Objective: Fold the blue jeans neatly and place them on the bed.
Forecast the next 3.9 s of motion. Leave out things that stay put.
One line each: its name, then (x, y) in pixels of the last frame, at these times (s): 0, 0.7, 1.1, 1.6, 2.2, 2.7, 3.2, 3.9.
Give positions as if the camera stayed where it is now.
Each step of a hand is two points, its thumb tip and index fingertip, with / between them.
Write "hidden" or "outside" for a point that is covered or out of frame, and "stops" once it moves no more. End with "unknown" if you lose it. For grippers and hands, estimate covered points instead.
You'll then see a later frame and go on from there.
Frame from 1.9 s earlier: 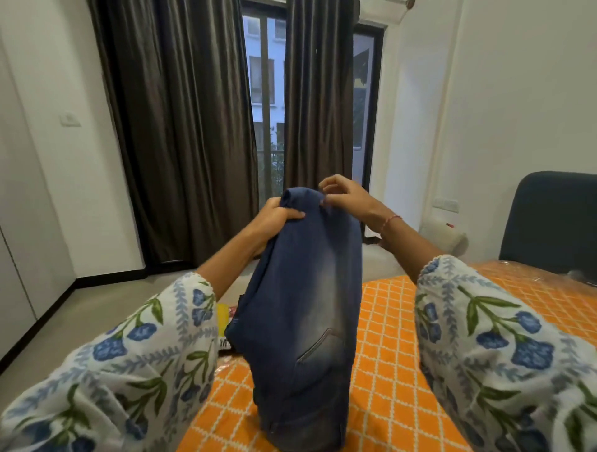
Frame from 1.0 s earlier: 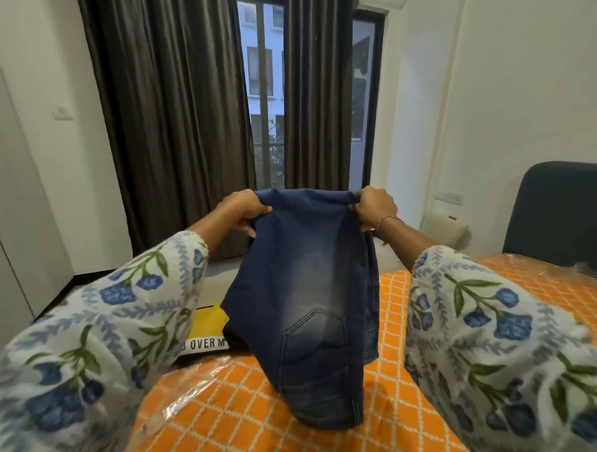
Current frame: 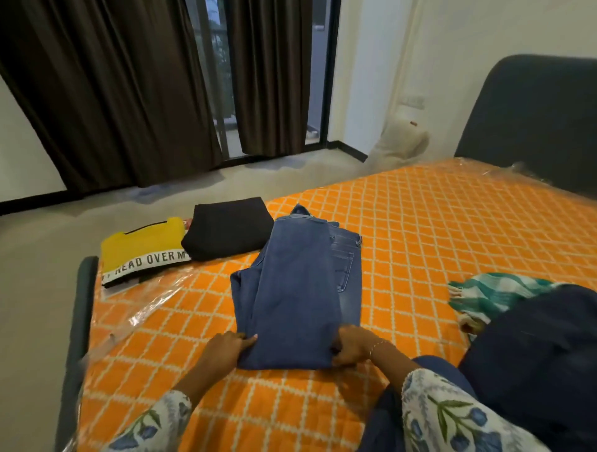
faded blue jeans: (298, 291) (299, 289) (296, 289) (300, 283) (306, 289) (309, 292) (309, 286) (282, 275)
left hand: (256, 381)/(248, 364) (280, 252)/(278, 251) (279, 251)/(280, 251) (289, 241)/(289, 243) (323, 246)/(325, 240) (312, 258)/(312, 246) (301, 235)/(302, 241) (258, 211)/(265, 222)
right hand: (336, 366)/(342, 360) (323, 250)/(324, 255) (303, 247)/(297, 246) (319, 236)/(316, 236) (336, 233)/(349, 234) (347, 241)/(349, 243) (350, 232)/(349, 227) (274, 216)/(274, 200)

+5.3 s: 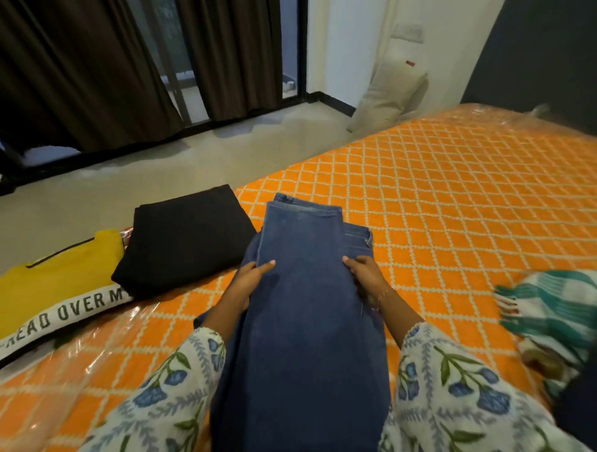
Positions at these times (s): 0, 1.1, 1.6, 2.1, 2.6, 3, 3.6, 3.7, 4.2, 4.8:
faded blue jeans: (303, 331) (301, 364) (305, 368) (308, 404) (309, 357) (312, 352) (298, 341) (296, 334) (286, 339) (288, 340)
left hand: (276, 262)/(273, 265) (262, 443)/(236, 411) outside/(269, 451) (281, 417)/(276, 388) (260, 300)/(257, 283) (275, 286)/(275, 279) (250, 265)/(250, 279) (243, 263)/(244, 276) (226, 264)/(218, 270) (250, 271)/(237, 257)
right hand: (341, 257)/(347, 266) (351, 444)/(375, 408) outside (346, 420)/(334, 384) (339, 278)/(352, 276) (344, 278)/(344, 277) (342, 261)/(344, 260) (340, 252)/(341, 251) (321, 246)/(337, 245) (319, 260)/(325, 256)

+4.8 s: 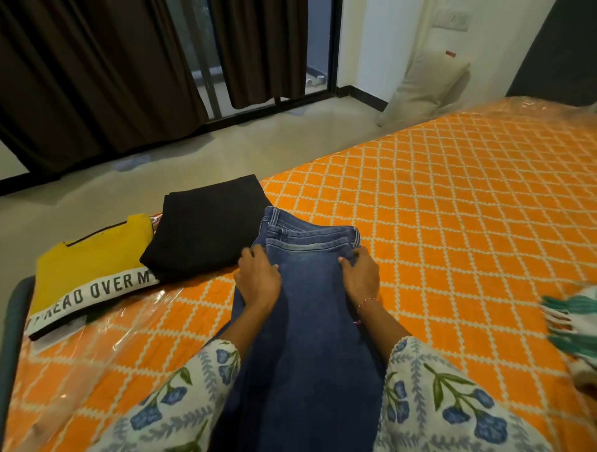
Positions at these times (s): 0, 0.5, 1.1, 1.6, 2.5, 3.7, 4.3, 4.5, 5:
faded blue jeans: (308, 336) (301, 334) (303, 346) (304, 360) (321, 355) (320, 317) (319, 303) (286, 245) (224, 224)
left hand: (273, 262)/(261, 247) (303, 313)/(295, 286) outside/(303, 442) outside (274, 320)/(282, 310) (276, 279)/(269, 294) (257, 294)/(259, 293) (219, 236)/(222, 241) (177, 214)/(154, 212)
right hand: (345, 256)/(351, 252) (307, 291)/(323, 268) (318, 424)/(332, 406) outside (378, 331)/(374, 307) (358, 283)/(394, 264) (371, 272)/(366, 273) (330, 200)/(326, 207) (240, 206)/(259, 186)

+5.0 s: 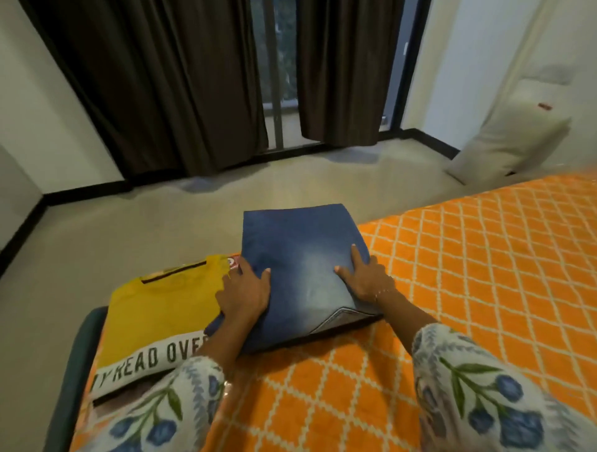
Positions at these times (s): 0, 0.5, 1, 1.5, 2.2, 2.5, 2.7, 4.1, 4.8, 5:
faded blue jeans: (300, 275) (314, 260) stops
left hand: (266, 267)/(238, 259) (316, 288)/(281, 231) outside unknown
right hand: (334, 266)/(354, 243) (377, 273)/(394, 243) outside unknown

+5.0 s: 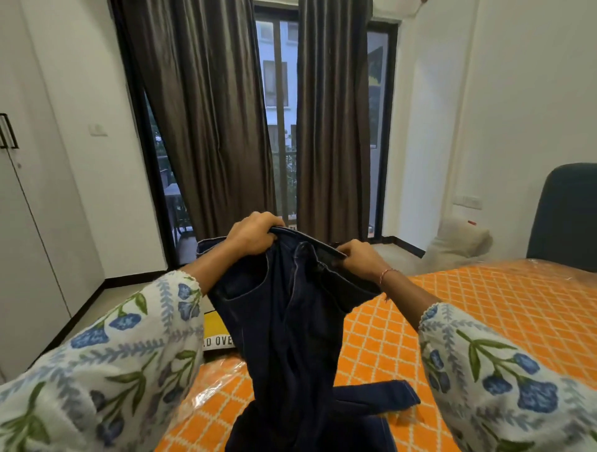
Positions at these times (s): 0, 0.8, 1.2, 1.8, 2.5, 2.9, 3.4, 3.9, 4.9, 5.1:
dark navy jeans: (294, 345) (314, 331) (305, 334) (296, 309) (305, 276) (307, 279) (295, 288) (294, 288) (252, 323) (260, 306)
left hand: (272, 232)/(284, 234) (272, 261)/(259, 258) (230, 276)/(221, 265) (210, 224)/(208, 219) (238, 171)/(237, 182) (302, 148)/(311, 159) (279, 169)/(283, 158) (240, 183)/(259, 187) (231, 196)/(241, 206) (187, 190)/(211, 206)
right hand: (337, 261)/(331, 262) (374, 208)/(370, 210) (391, 215)/(384, 223) (376, 206)/(377, 208) (369, 166)/(373, 171) (303, 151)/(304, 155) (333, 199)/(367, 179) (319, 176)/(314, 180) (299, 266)/(293, 265) (307, 221)/(297, 225)

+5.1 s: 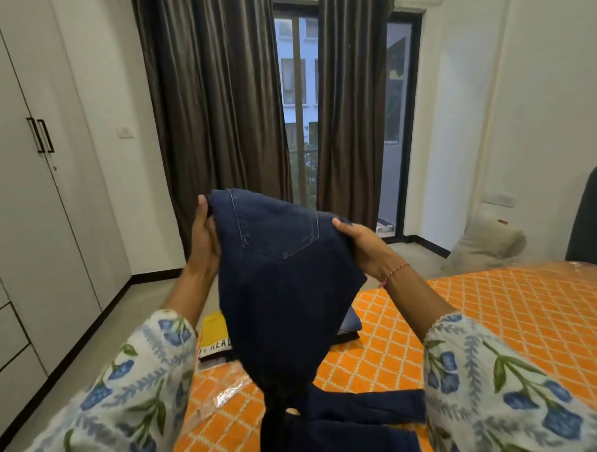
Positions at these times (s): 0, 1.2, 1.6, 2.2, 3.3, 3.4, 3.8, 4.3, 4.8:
dark navy jeans: (283, 312) (323, 258) (338, 242) (331, 279) (332, 290) (332, 303) (327, 318) (324, 303) (331, 313)
left hand: (209, 192)/(232, 207) (270, 184)/(269, 177) (286, 138)/(292, 146) (293, 182)/(285, 185) (301, 181)/(271, 171) (297, 202)/(271, 183) (299, 208)/(274, 200) (293, 187)/(289, 191) (311, 213)/(315, 212)
right hand: (331, 223)/(320, 227) (360, 160)/(350, 168) (376, 119)/(361, 139) (372, 166)/(382, 178) (387, 167)/(409, 178) (374, 201)/(400, 189) (376, 199)/(376, 196) (364, 183)/(364, 180) (372, 197)/(377, 193)

